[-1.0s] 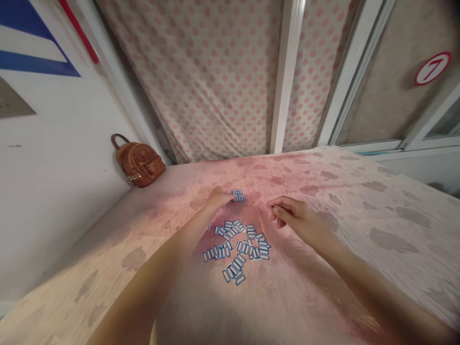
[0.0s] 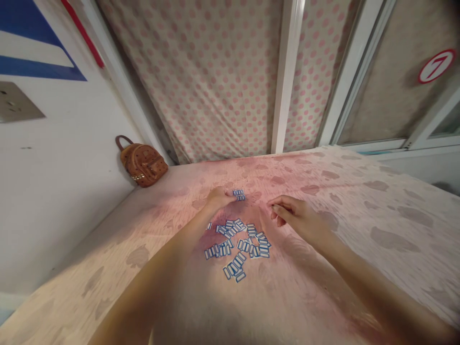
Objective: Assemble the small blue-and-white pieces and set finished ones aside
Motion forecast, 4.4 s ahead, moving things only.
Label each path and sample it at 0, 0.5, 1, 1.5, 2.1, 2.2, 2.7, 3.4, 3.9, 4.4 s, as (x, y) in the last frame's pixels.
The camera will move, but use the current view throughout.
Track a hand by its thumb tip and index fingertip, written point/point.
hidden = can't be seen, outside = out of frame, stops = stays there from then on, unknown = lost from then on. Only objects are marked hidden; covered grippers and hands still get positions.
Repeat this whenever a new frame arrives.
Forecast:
small blue-and-white strip piece: (236, 194) (236, 193) (224, 193) (225, 191) (236, 184) (248, 191) (266, 202) (265, 203) (263, 204) (228, 193)
left hand: (238, 199)/(230, 201) (243, 201)/(234, 195) (225, 193)/(218, 196) (228, 196)/(223, 193) (239, 187)/(236, 188) (250, 191)/(245, 191) (264, 203)/(264, 202) (258, 202)/(261, 202) (258, 203)/(258, 204) (224, 194)/(223, 195)
right hand: (273, 206)/(271, 210) (272, 206)/(270, 212) (272, 207)/(270, 213) (273, 208)/(270, 213) (272, 207)/(269, 209) (272, 206)/(267, 205) (273, 206)/(272, 208) (273, 211)/(265, 198) (270, 212)/(262, 203) (275, 206)/(270, 197)

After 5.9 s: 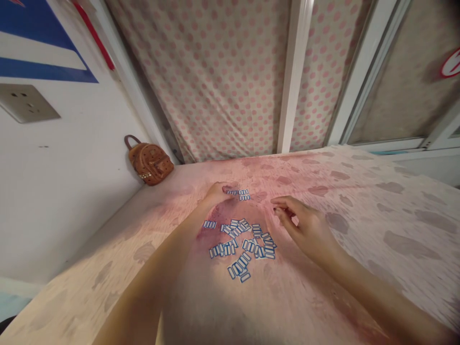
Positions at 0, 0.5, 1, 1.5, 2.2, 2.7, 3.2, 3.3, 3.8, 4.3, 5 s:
small blue-and-white cluster piece: hidden hidden hidden hidden hidden hidden hidden hidden (238, 227) (239, 221) (243, 217)
left hand: (233, 197)/(232, 189) (235, 194)/(235, 190) (220, 195)/(225, 193) (222, 197)/(229, 192) (207, 202)/(212, 200) (223, 213)/(225, 214) (226, 234)/(224, 226) (227, 235)/(224, 228) (233, 231)/(232, 229) (237, 225)/(232, 227) (235, 220)/(233, 220)
right hand: (280, 210)/(273, 206) (280, 212)/(272, 206) (279, 213)/(271, 207) (278, 212)/(271, 208) (282, 206)/(277, 206) (265, 199)/(268, 206) (269, 204)/(279, 219) (267, 207)/(276, 221) (251, 221)/(247, 219) (246, 226)/(249, 227) (258, 215)/(257, 217)

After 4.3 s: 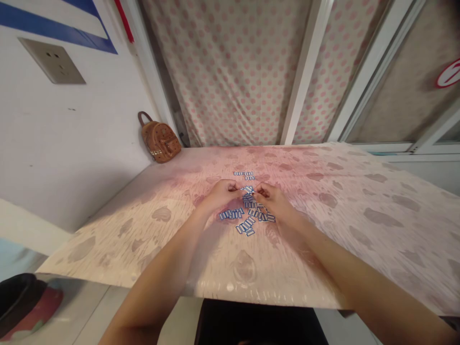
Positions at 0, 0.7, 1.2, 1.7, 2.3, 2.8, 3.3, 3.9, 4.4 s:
small blue-and-white cluster piece: (248, 191) (252, 188) (253, 188) (260, 182) (255, 186) stops
left hand: (247, 193)/(241, 196) (244, 190)/(242, 191) (247, 188)/(248, 191) (239, 200)/(238, 197) (253, 196)/(247, 197) (248, 192)/(246, 198) (250, 192)/(251, 196) (254, 187)/(251, 196) (254, 187)/(251, 196)
right hand: (254, 195)/(256, 197) (266, 186)/(264, 188) (262, 187)/(265, 191) (268, 182)/(270, 187) (263, 185)/(267, 189) (262, 187)/(266, 191) (262, 187)/(266, 190) (263, 186)/(266, 190) (260, 186)/(261, 190)

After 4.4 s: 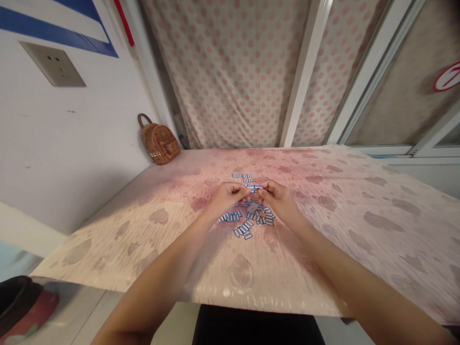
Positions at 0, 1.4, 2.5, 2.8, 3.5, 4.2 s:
small blue-and-white cluster piece: (254, 189) (253, 190) (241, 181) stops
left hand: (252, 190)/(249, 199) (253, 188)/(251, 195) (235, 181)/(237, 185) (235, 181)/(237, 186) (239, 184)/(240, 188) (238, 180)/(239, 186)
right hand: (258, 189)/(259, 193) (257, 190)/(259, 192) (249, 204)/(250, 202) (246, 208)/(251, 206) (260, 188)/(254, 187) (262, 190)/(254, 189)

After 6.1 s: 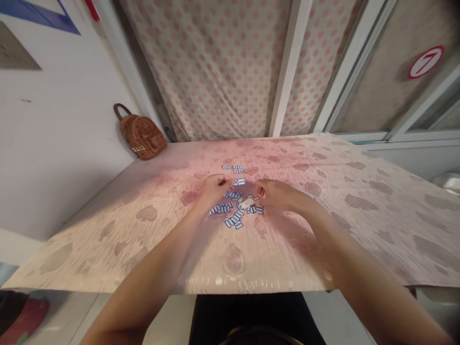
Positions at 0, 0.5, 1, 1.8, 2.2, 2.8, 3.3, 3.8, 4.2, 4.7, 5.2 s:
small blue-and-white cluster piece: (239, 182) (240, 179) (247, 179) (247, 179) (249, 178) (247, 181) (245, 175) (247, 177) (241, 176) stops
small blue-and-white strip piece: hidden hidden hidden hidden hidden hidden hidden hidden hidden (259, 198) (253, 179)
left hand: (237, 181)/(235, 185) (236, 179)/(237, 181) (241, 181)/(245, 182) (243, 182)/(244, 185) (244, 182)/(244, 186) (245, 182)/(238, 184) (244, 178)/(242, 175) (245, 178)/(244, 179) (238, 175)/(236, 177) stops
right hand: (257, 201)/(259, 197) (262, 189)/(257, 191) (254, 184)/(252, 185) (255, 180)/(257, 182) (258, 175)/(260, 178) (251, 178)/(252, 181) (249, 177)/(250, 181) (251, 177)/(252, 182) (256, 193)/(255, 192) (263, 198)/(262, 197) (254, 180)/(255, 180)

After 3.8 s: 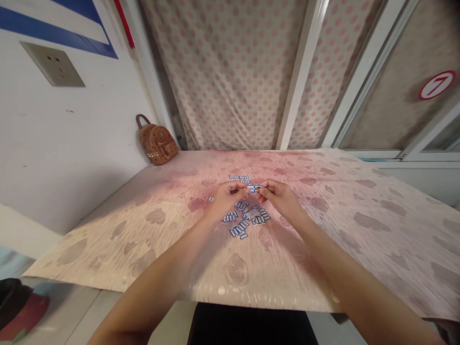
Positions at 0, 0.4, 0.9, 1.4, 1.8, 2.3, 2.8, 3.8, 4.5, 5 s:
small blue-and-white cluster piece: (254, 189) (248, 187) (247, 187) (249, 190) (252, 191) (252, 193) (250, 189) (243, 185) (239, 195) (225, 207)
small blue-and-white strip piece: hidden hidden (265, 211) (260, 191) (258, 195) (256, 197) (255, 190) (259, 195) (262, 196) (262, 192)
left hand: (252, 189)/(251, 191) (246, 186)/(243, 187) (244, 187)/(242, 189) (246, 188)/(244, 190) (250, 191)/(250, 192) (254, 195)/(253, 196) (251, 188)/(248, 191) (238, 182)/(237, 186) (235, 193)/(231, 196) (220, 204)/(221, 204)
right hand: (258, 188)/(259, 194) (262, 205)/(261, 204) (269, 210)/(268, 210) (260, 192)/(262, 192) (259, 194)/(260, 195) (258, 195)/(260, 198) (262, 189)/(259, 185) (265, 194)/(260, 192) (267, 197)/(266, 198) (267, 194)/(266, 194)

